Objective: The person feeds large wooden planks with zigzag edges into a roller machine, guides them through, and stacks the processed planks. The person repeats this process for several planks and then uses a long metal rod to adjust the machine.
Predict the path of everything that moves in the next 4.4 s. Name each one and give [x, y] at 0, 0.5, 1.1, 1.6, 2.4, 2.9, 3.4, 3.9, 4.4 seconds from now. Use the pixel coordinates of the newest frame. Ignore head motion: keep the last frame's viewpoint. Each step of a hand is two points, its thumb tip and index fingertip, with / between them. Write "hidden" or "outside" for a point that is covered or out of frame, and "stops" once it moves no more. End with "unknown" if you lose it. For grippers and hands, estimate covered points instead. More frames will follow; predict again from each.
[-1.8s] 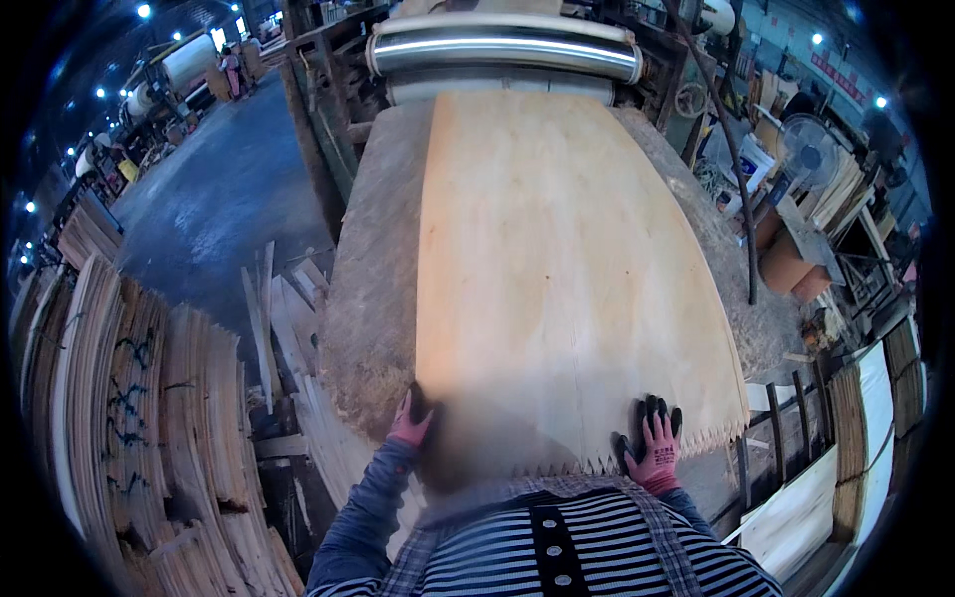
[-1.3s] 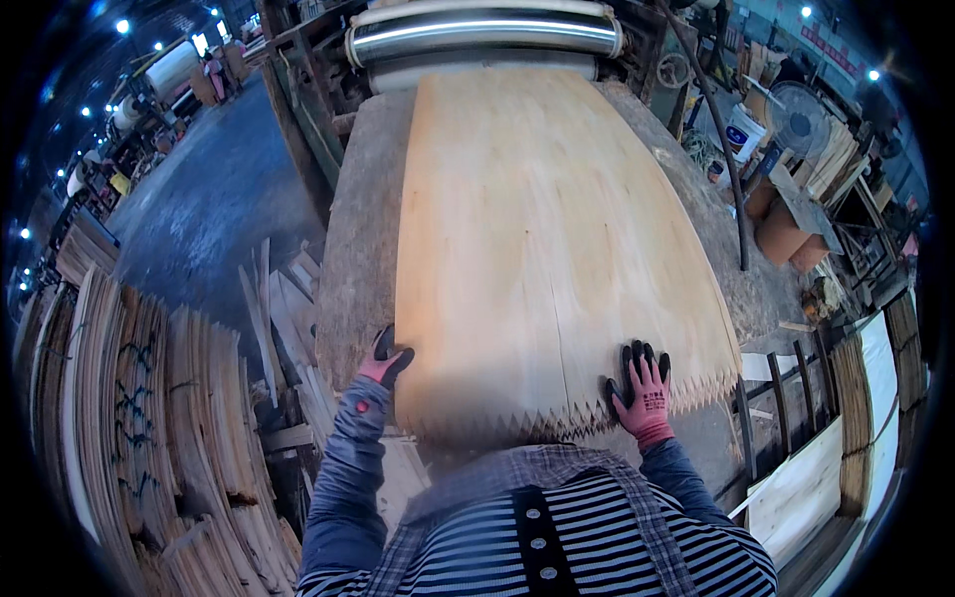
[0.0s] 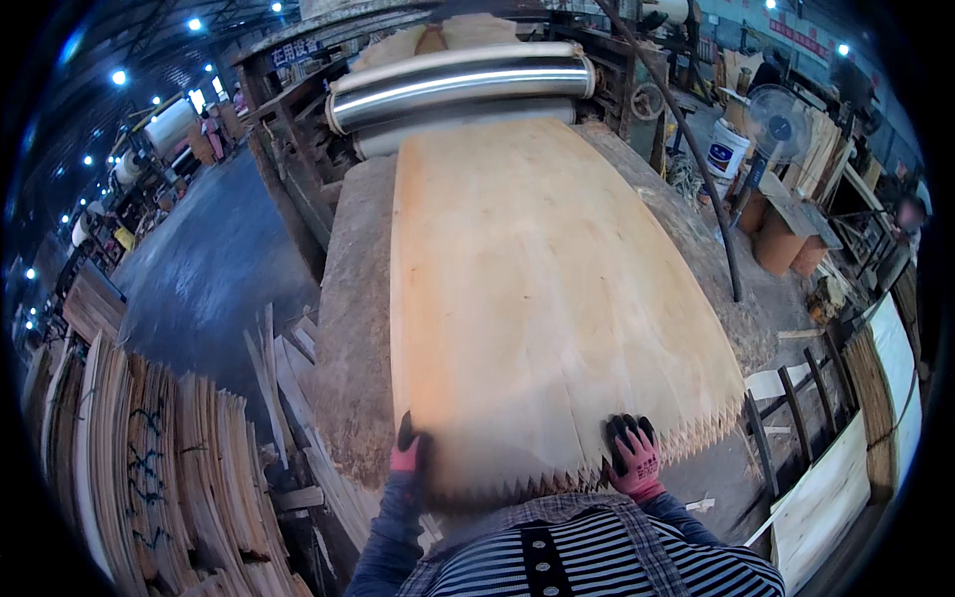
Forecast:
cracked tan veneer sheet with zigzag edge: [540, 284] [540, 284] [540, 284] [540, 284] [540, 284] [540, 284] [536, 282] [526, 243] [527, 250]
left hand: [423, 438]/[413, 417] [423, 438]/[414, 416] [423, 440]/[415, 416] [423, 440]/[417, 420] [425, 438]/[416, 413] [425, 439]/[418, 416] [400, 391]/[405, 362] [405, 468]/[381, 451] [409, 465]/[386, 449]
right hand: [606, 465]/[617, 439] [606, 465]/[616, 439] [605, 465]/[615, 439] [606, 465]/[615, 440] [607, 465]/[616, 439] [607, 465]/[617, 439] [601, 477]/[599, 450] [581, 380]/[576, 351] [577, 399]/[569, 372]

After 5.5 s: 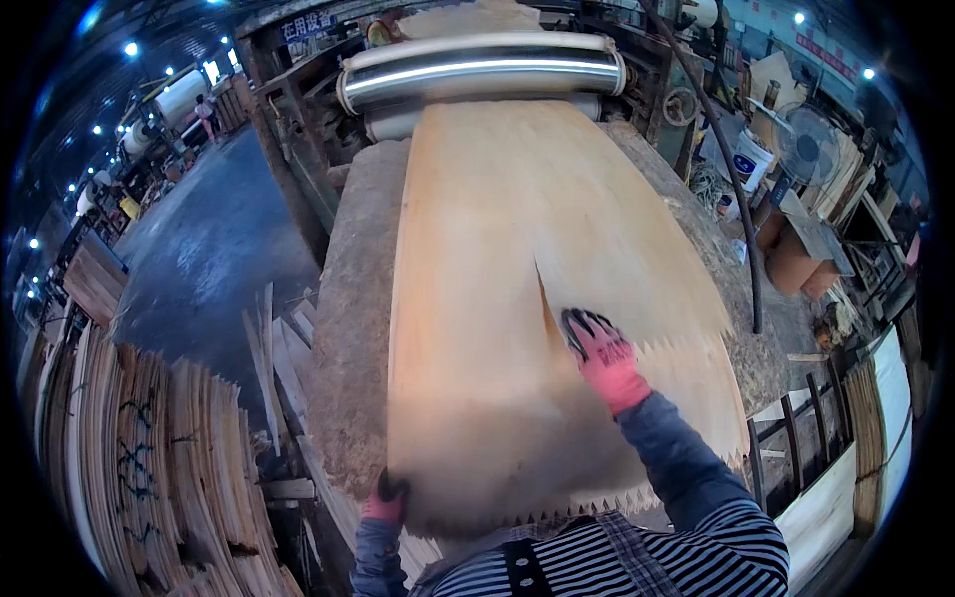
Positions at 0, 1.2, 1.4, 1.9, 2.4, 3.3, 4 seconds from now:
pale knotted veneer sheet with zigzag edge: [545, 433] [445, 470] [450, 399] [503, 192] [458, 191] hidden hidden
tan veneer sheet with zigzag edge: hidden hidden hidden [524, 394] [537, 355] [492, 243] [460, 193]
pale pink veneer sheet with zigzag edge: hidden hidden hidden hidden hidden [511, 445] [496, 387]
left hand: [406, 485]/[391, 470] [385, 500]/[374, 478] [408, 498]/[393, 481] [402, 501]/[400, 497] [393, 490]/[400, 477] [429, 505]/[406, 479] [433, 509]/[414, 471]
right hand: [579, 348]/[576, 317] [621, 580]/[633, 554] [595, 508]/[594, 478] [553, 299]/[551, 270] [566, 524]/[558, 489] [569, 375]/[568, 342] [549, 509]/[546, 460]

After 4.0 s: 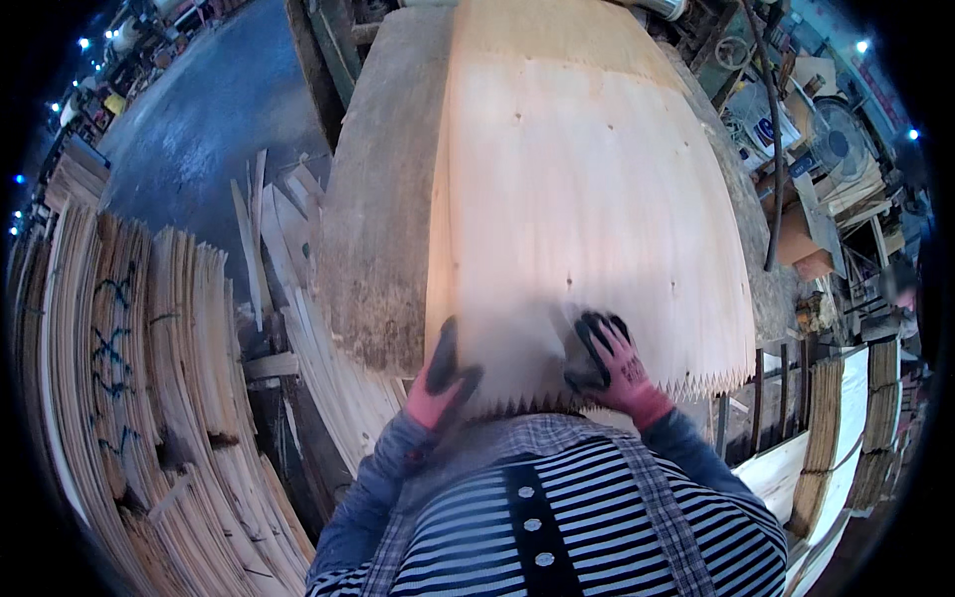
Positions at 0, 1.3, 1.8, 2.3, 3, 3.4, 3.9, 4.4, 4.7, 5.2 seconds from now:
pale pink veneer sheet with zigzag edge: [585, 216] [601, 46] [545, 12] hidden hidden hidden hidden hidden hidden hidden
orange-tan veneer sheet with zigzag edge: hidden [557, 246] [590, 206] [569, 156] [570, 18] [570, 18] hidden hidden hidden hidden
pale streaked veneer sheet with zigzag edge: hidden hidden hidden hidden [600, 222] [585, 199] [585, 158] [607, 66] [581, 21] [581, 21]
tan streaked veneer sheet with zigzag edge: hidden hidden hidden hidden hidden hidden [581, 363] [581, 363] [581, 363] [593, 228]
left hand: [471, 370]/[453, 323] [435, 373]/[434, 367] [533, 368]/[531, 319] [480, 377]/[454, 345] [443, 341]/[433, 320] [497, 336]/[478, 297] [461, 355]/[424, 321] [450, 355]/[434, 332] [464, 360]/[445, 321] [508, 354]/[508, 300]
right hand: [581, 383]/[587, 326] [552, 129]/[574, 107] [597, 416]/[607, 378] [651, 355]/[657, 320] [558, 227]/[561, 194] [590, 368]/[612, 329] [579, 301]/[601, 263] [568, 150]/[591, 130] [555, 279]/[558, 228] [657, 418]/[672, 383]

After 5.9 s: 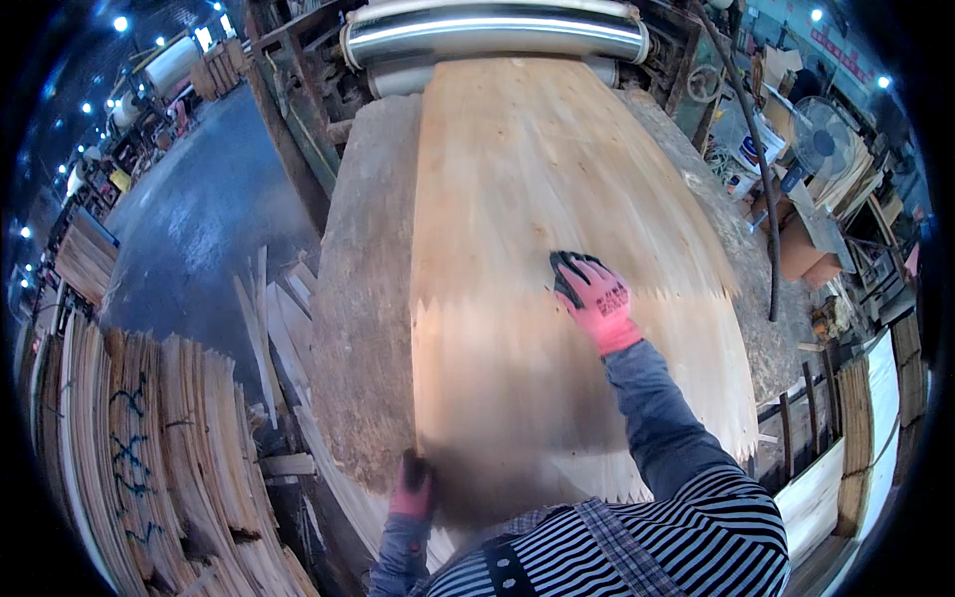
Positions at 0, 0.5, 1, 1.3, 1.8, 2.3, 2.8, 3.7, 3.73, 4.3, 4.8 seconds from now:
tan streaked veneer sheet with zigzag edge: [545, 179] [538, 132] [538, 132] hidden hidden hidden hidden hidden hidden hidden hidden
pale split veneer sheet with zigzag edge: [552, 388] [552, 388] [563, 367] [574, 254] [547, 131] [547, 131] hidden hidden hidden hidden hidden
yellowish knotted veneer sheet with zigzag edge: hidden hidden hidden [552, 477] [552, 477] [586, 369] [576, 304] [529, 133] [529, 133] [529, 133] hidden
cream veneer sheet with zigzag edge: hidden hidden hidden hidden hidden hidden hidden [567, 339] [567, 337] [542, 332] [539, 175]
left hand: [427, 471]/[408, 452] [447, 459]/[452, 441] [458, 486]/[459, 455] [447, 465]/[421, 441] [425, 458]/[409, 437] [518, 454]/[526, 419] [434, 475]/[407, 451] [420, 471]/[427, 450] [430, 469]/[438, 446] [443, 471]/[409, 445] [430, 464]/[415, 445]
right hand: [564, 293]/[565, 263] [569, 493]/[566, 448] [662, 546]/[680, 507] [598, 413]/[607, 378] [536, 325]/[544, 286] [606, 523]/[624, 486] [623, 460]/[635, 428] [577, 517]/[574, 469] [582, 522]/[581, 475] [627, 510]/[633, 479] [560, 293]/[565, 263]

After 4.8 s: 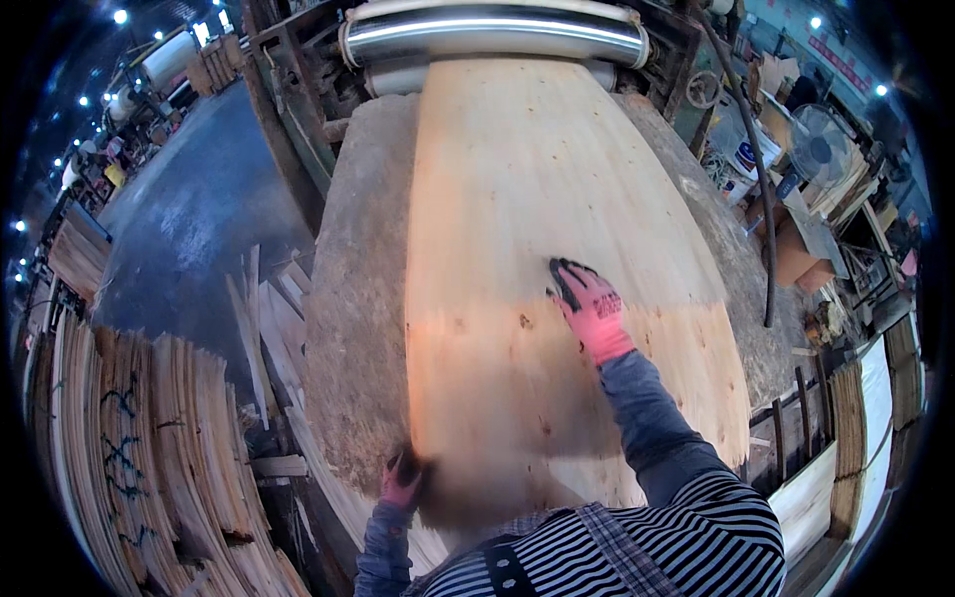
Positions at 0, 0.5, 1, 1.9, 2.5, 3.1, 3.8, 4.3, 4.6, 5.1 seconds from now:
cream veneer sheet with zigzag edge: [545, 179] [546, 121] [546, 121] hidden hidden hidden hidden hidden hidden hidden
knotty orange veneer sheet with zigzag edge: [552, 396] [552, 396] [567, 320] [546, 233] [530, 119] [530, 119] hidden hidden hidden hidden
whitish veneer sheet with zigzag edge: hidden hidden hidden [548, 454] [548, 454] [541, 396] [550, 181] [529, 130] [529, 130] hidden
tan split veneer sheet with zigzag edge: hidden hidden hidden hidden hidden hidden [560, 416] [560, 416] [573, 420] [571, 276]
left hand: [424, 468]/[410, 448] [420, 453]/[409, 436] [419, 444]/[408, 420] [427, 469]/[394, 445] [412, 467]/[397, 442] [450, 470]/[441, 435] [422, 469]/[400, 448] [433, 452]/[435, 428] [491, 459]/[497, 420] [458, 475]/[424, 445]
right hand: [559, 298]/[565, 268] [564, 438]/[574, 398] [561, 499]/[577, 457] [572, 378]/[572, 345] [537, 422]/[539, 379] [634, 526]/[654, 495] [555, 292]/[561, 263] [565, 518]/[563, 468] [596, 534]/[616, 496] [616, 433]/[630, 396]

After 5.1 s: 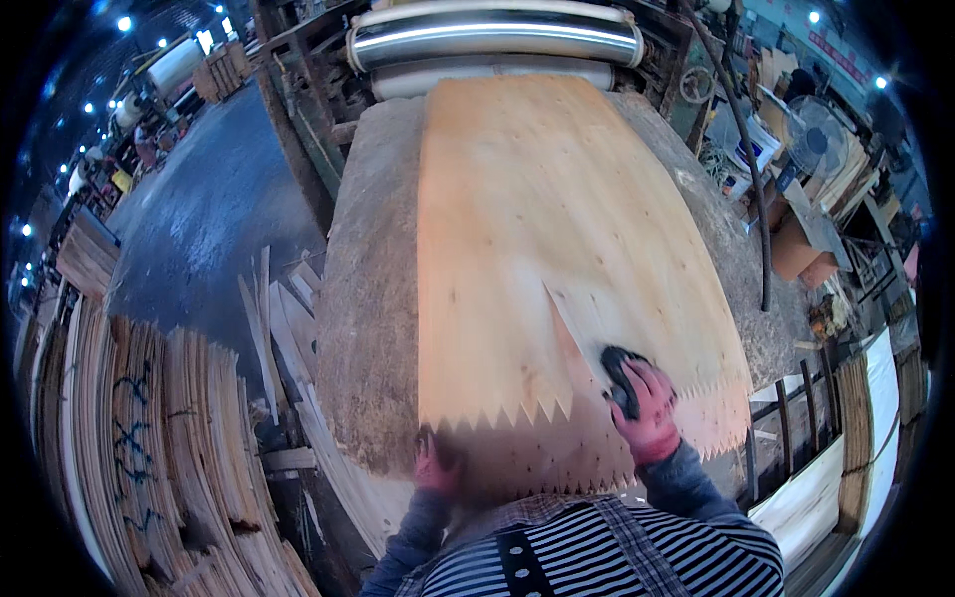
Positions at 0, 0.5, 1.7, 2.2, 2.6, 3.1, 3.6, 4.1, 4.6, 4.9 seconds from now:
tan split veneer sheet with zigzag edge: [552, 236] [558, 154] hidden hidden hidden hidden hidden hidden hidden hidden
pink veneer sheet with zigzag edge: [545, 451] [545, 451] [569, 287] [557, 253] [535, 229] [518, 198] [514, 100] [514, 100] hidden hidden
pink veneer sheet with zigzag edge: hidden hidden hidden hidden [572, 434] [572, 434] [572, 434] [582, 260] [558, 226] [543, 174]
left hand: [462, 455]/[430, 427] [465, 449]/[411, 425] [384, 424]/[408, 403] [434, 430]/[440, 421] [425, 384]/[431, 381] [443, 413]/[441, 410] [437, 415]/[437, 411] [532, 448]/[542, 419] [468, 445]/[443, 418] [447, 439]/[436, 428]
right hand: [612, 402]/[623, 364] [543, 259]/[548, 230] [590, 493]/[591, 458] [580, 387]/[593, 346] [570, 358]/[579, 318] [542, 314]/[557, 278] [513, 293]/[523, 250] [659, 438]/[666, 403] [603, 396]/[610, 365] [559, 298]/[560, 276]

